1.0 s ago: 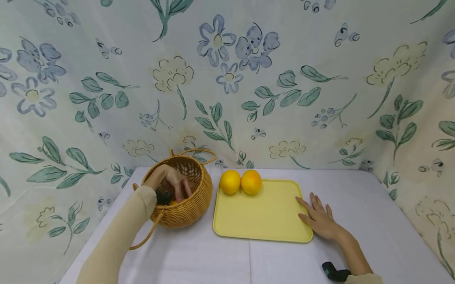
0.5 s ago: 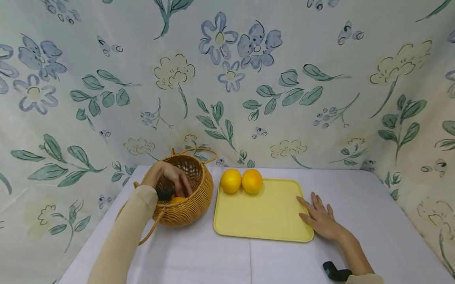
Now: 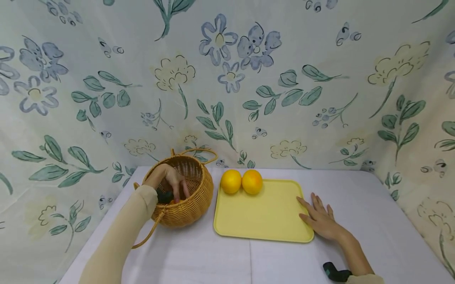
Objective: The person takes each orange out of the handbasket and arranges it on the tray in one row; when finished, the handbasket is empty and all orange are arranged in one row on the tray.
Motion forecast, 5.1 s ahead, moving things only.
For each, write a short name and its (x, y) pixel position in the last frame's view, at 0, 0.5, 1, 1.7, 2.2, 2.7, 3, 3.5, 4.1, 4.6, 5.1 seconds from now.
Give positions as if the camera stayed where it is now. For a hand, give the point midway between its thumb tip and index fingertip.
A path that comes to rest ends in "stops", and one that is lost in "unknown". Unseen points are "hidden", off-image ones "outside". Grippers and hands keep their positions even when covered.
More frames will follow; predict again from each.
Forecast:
orange: (174, 204) (178, 202) (175, 203) (179, 195) (182, 189) (185, 190) (185, 189) (186, 186) (186, 187) (183, 182) (183, 168)
left hand: (186, 203) (187, 200) (188, 200) (186, 203) (191, 185) (192, 185) (193, 183) (193, 180) (194, 181) (191, 175) (188, 162)

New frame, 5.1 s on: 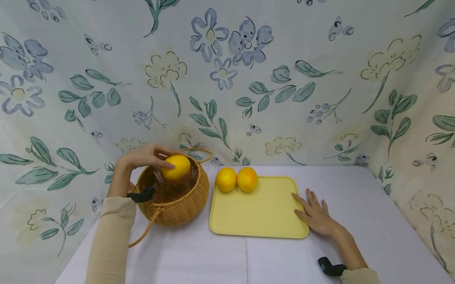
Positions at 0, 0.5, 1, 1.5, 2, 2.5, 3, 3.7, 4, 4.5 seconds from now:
orange: (176, 167) (203, 156) (244, 158) (278, 178) (276, 180) (278, 181) (273, 179) (269, 178) (268, 178) hidden
left hand: (182, 161) (204, 150) (249, 152) (285, 173) (283, 177) (284, 180) (282, 178) (276, 177) (275, 177) unknown

